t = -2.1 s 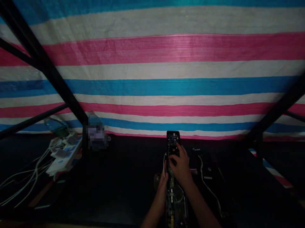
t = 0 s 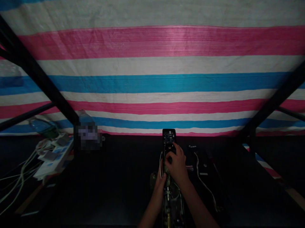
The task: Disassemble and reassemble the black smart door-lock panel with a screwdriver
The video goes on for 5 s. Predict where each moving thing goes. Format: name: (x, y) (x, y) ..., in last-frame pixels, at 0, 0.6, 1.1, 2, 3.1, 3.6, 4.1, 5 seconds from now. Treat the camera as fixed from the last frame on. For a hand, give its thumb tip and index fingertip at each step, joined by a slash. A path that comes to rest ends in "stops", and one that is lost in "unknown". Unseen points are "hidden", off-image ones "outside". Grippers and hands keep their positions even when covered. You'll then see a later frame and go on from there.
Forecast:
left hand: (165, 171)/(164, 159) (163, 171)/(163, 161) (163, 171)/(163, 160) (163, 170)/(163, 159) (163, 170)/(164, 160) (167, 170)/(166, 165) (166, 167)/(165, 157) (165, 173)/(164, 163)

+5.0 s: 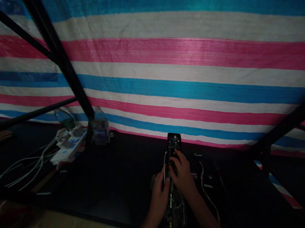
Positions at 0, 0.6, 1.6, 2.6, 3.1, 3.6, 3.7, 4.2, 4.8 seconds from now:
thin white lock wire: (164, 165) (174, 168) (168, 159) stops
left hand: (169, 176)/(168, 166) (176, 191)/(176, 177) (176, 197)/(171, 175) (169, 185)/(167, 172) (169, 183)/(167, 171) (168, 184)/(169, 173) (168, 184)/(169, 174) (168, 184)/(166, 171) (167, 184)/(166, 171)
right hand: (172, 166)/(168, 159) (172, 153)/(168, 148) (170, 146)/(165, 145) (170, 146)/(167, 148) (171, 148)/(167, 148) (171, 147)/(167, 148) (171, 148)/(168, 149) (171, 148)/(168, 148) (173, 151)/(169, 144)

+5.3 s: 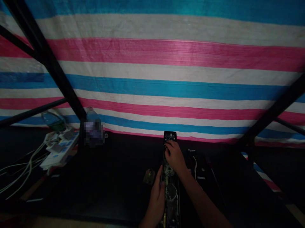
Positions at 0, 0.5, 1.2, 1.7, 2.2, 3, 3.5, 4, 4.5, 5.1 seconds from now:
brass metal cover plate: (149, 177) (149, 177) (149, 177) hidden hidden hidden hidden (147, 181) (170, 171) (169, 172)
left hand: (162, 179)/(162, 168) (153, 186)/(153, 175) (151, 168)/(152, 164) (171, 170)/(171, 165) (170, 170)/(171, 167) (171, 169)/(171, 168) (155, 170)/(159, 164) (151, 174)/(149, 172) (174, 168)/(173, 164) (172, 170)/(171, 164)
right hand: (168, 149)/(163, 144) (198, 174)/(195, 170) (182, 181)/(177, 177) (181, 182)/(175, 178) (180, 182)/(175, 178) (180, 182)/(175, 178) (180, 182)/(173, 177) (180, 182)/(174, 177) (180, 181)/(175, 177) (187, 169)/(182, 166)

